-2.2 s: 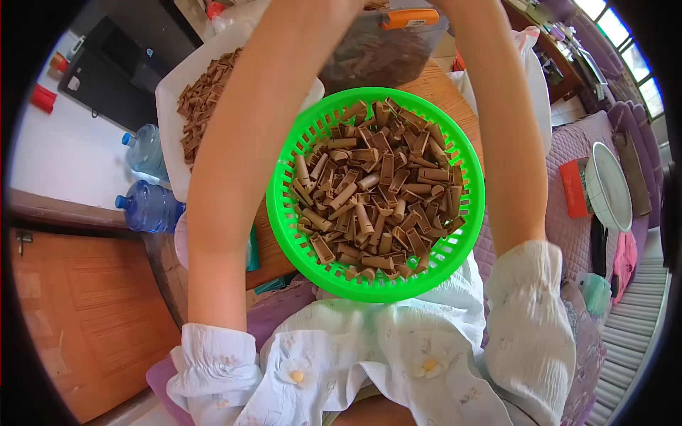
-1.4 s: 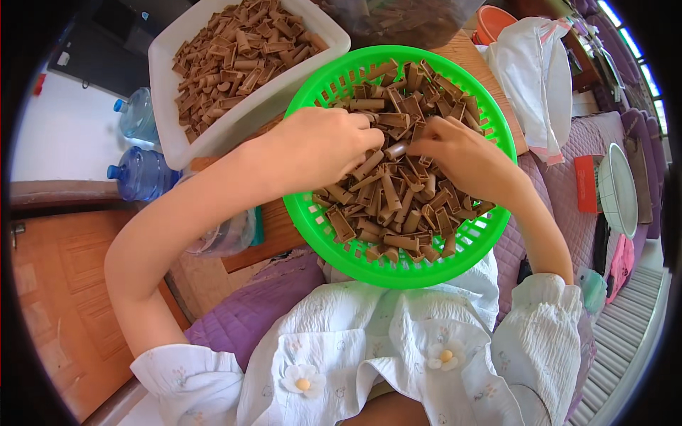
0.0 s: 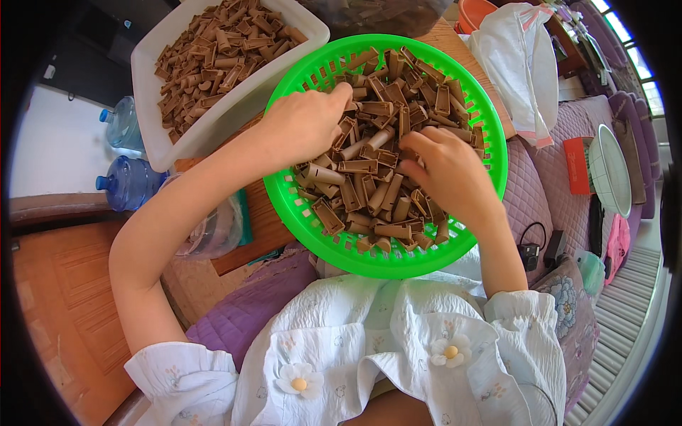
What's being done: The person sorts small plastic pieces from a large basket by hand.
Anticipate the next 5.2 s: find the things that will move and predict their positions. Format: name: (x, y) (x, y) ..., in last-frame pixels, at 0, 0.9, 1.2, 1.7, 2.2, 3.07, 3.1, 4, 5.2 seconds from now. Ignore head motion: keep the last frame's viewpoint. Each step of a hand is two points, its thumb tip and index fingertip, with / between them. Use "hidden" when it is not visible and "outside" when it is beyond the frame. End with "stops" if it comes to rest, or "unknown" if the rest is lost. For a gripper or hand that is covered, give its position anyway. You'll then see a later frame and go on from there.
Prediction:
bunch of brown plastic pieces: hidden hidden hidden (360, 152) (363, 114) (340, 110) (336, 108) (331, 120) hidden
bunch of brown plastic pieces: hidden (452, 113) (452, 114) (485, 139) (465, 151) hidden hidden (491, 174) (528, 160)
left hand: (335, 130)/(336, 106) (358, 132)/(367, 115) (365, 154)/(373, 132) (350, 168)/(369, 147) (359, 129)/(362, 115) (353, 132)/(337, 127) (346, 133)/(332, 126) (322, 130)/(328, 116) (368, 228)/(381, 210)
right hand: (410, 162)/(412, 149) (456, 117)/(444, 93) (443, 123)/(440, 101) (463, 135)/(473, 135) (448, 159)/(452, 139) (419, 234)/(417, 208) (420, 233)/(417, 207) (508, 163)/(475, 134) (532, 160)/(523, 126)

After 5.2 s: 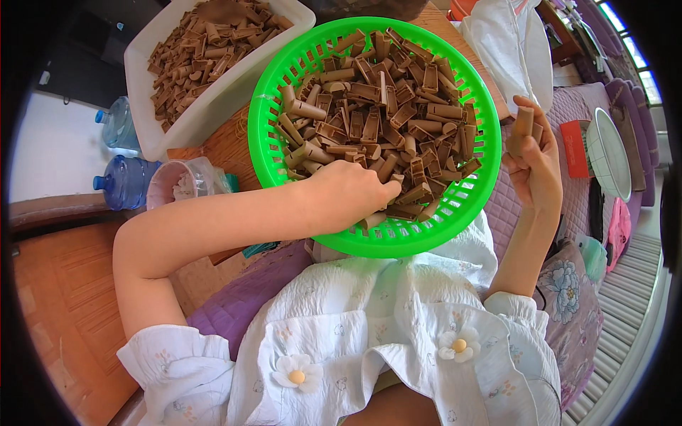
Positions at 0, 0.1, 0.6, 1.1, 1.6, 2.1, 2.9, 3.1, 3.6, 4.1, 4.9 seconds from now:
bunch of brown plastic pieces: hidden hidden (372, 169) (369, 197) (396, 150) (389, 158) (388, 163) (373, 123) (324, 89) (367, 95) (403, 79)
bunch of brown plastic pieces: (521, 132) (530, 126) (522, 129) (467, 132) (459, 161) (423, 164) (431, 169) (479, 143) (465, 89) (487, 83) (517, 77)
left hand: (361, 209)/(373, 190) (362, 206)/(374, 187) (394, 172)/(403, 160) (392, 211)/(394, 200) (419, 191)/(421, 150) (415, 205)/(427, 125) (397, 188)/(427, 127) (381, 155)/(404, 89) (323, 104)/(340, 80) (360, 108)/(372, 88) (397, 88)/(401, 78)
right hand: (524, 131)/(513, 100) (546, 127)/(521, 99) (527, 113)/(512, 98) (467, 144)/(473, 122) (479, 161)/(445, 123) (422, 133)/(405, 125) (435, 152)/(411, 133) (482, 119)/(460, 102) (459, 53)/(449, 59) (397, 59)/(409, 41) (521, 63)/(500, 54)

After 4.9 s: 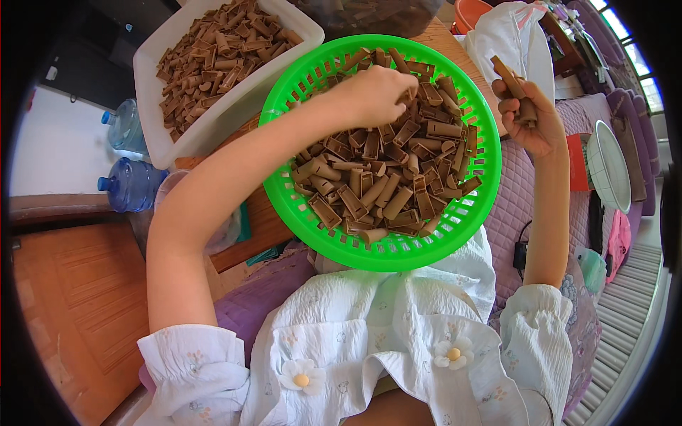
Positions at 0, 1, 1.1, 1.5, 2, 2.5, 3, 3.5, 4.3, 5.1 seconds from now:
bunch of brown plastic pieces: hidden hidden hidden hidden hidden hidden (447, 67) (451, 75) (457, 89) (422, 92)

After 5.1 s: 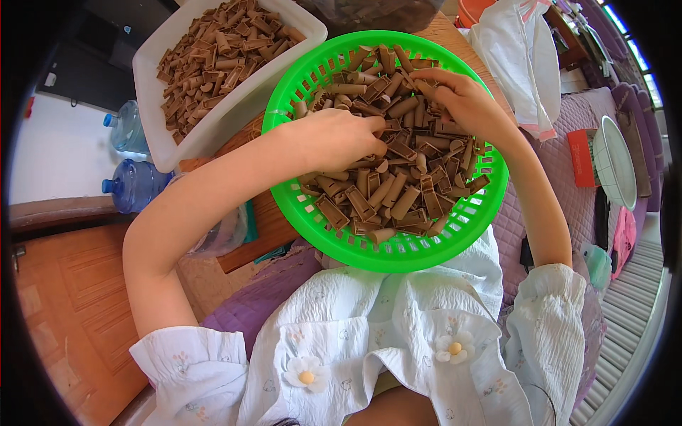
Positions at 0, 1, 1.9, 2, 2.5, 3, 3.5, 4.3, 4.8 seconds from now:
bunch of brown plastic pieces: hidden (343, 86) (285, 47) (278, 42) (243, 24) hidden hidden hidden hidden
bunch of brown plastic pieces: (429, 91) hidden (420, 137) (429, 123) (343, 42) (259, 5) hidden hidden hidden
left hand: (346, 160)/(375, 153) (343, 96)/(352, 80) (312, 130)/(322, 115) (313, 128)/(323, 114) (228, 29)/(233, 7) (208, 35)/outside (340, 83)/(341, 74) (372, 69)/(377, 68) (396, 67)/(410, 59)
right hand: (427, 90)/(416, 81) (393, 132)/(382, 110) (430, 153)/(437, 143) (434, 139)/(439, 129) (334, 55)/(350, 51) (247, 26)/(256, 9) (385, 83)/(382, 69) (445, 100)/(445, 107) (459, 159)/(449, 133)

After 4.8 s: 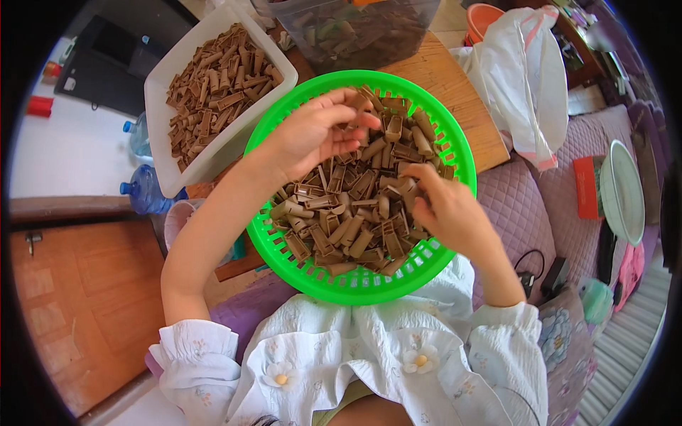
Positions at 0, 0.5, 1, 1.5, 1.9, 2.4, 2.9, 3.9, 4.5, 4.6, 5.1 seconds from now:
bunch of brown plastic pieces: (357, 110) (357, 117) (358, 123) (350, 120) (344, 123) (356, 130) (369, 137) (305, 192) (308, 194) (307, 195) (323, 209)
bunch of brown plastic pieces: hidden (436, 183) (440, 144) (443, 106) (444, 77) (480, 115) (481, 149) hidden hidden hidden (416, 159)
left hand: (354, 114)/(373, 103) (351, 105)/(350, 101) (367, 135)/(352, 123) (354, 118)/(362, 110) (349, 112)/(360, 108) (410, 128)/(383, 118) (380, 158)/(379, 134) (298, 187)/(304, 163) (318, 190)/(312, 181) (319, 192)/(312, 187) (296, 178)/(315, 191)
right hand: (419, 202)/(409, 177) (439, 176)/(420, 166) (409, 90)/(412, 84) (404, 107)/(396, 98) (439, 84)/(414, 52) (491, 96)/(470, 83) (485, 130)/(480, 126) (423, 180)/(414, 155) (419, 185)/(417, 165) (414, 190)/(416, 168) (414, 168)/(406, 156)

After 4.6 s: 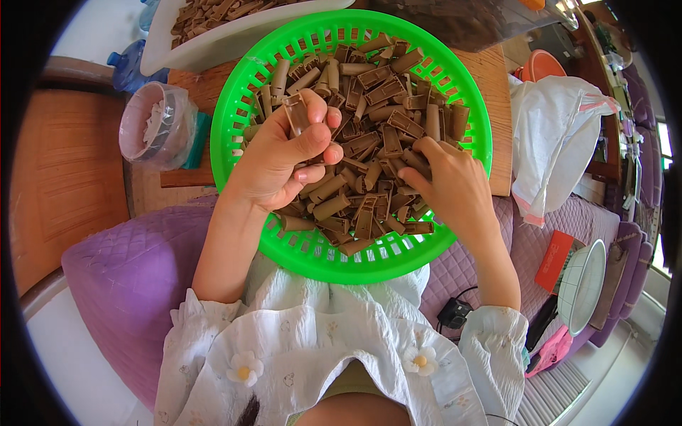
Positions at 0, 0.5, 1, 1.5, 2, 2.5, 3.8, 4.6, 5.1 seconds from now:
bunch of brown plastic pieces: (302, 126) (313, 151) (347, 166) (326, 190) (341, 121) (355, 63) (356, 75) (365, 110) (370, 130)
bunch of brown plastic pieces: hidden (431, 147) (418, 177) (493, 157) (460, 148) hidden (434, 132) (487, 149) (468, 144)
left hand: (319, 129)/(311, 120) (299, 100)/(312, 125) (382, 191)/(391, 145) (331, 196)/(347, 172) (373, 140)/(385, 133) (364, 89)/(347, 76) (362, 95)/(368, 81) (358, 150)/(373, 139) (362, 141)/(372, 128)
right hand: (411, 176)/(424, 155) (424, 155)/(422, 139) (427, 160)/(405, 142) (493, 130)/(485, 112) (440, 158)/(450, 147) (425, 166)/(422, 145) (428, 145)/(430, 127) (470, 160)/(481, 138) (455, 156)/(456, 125)

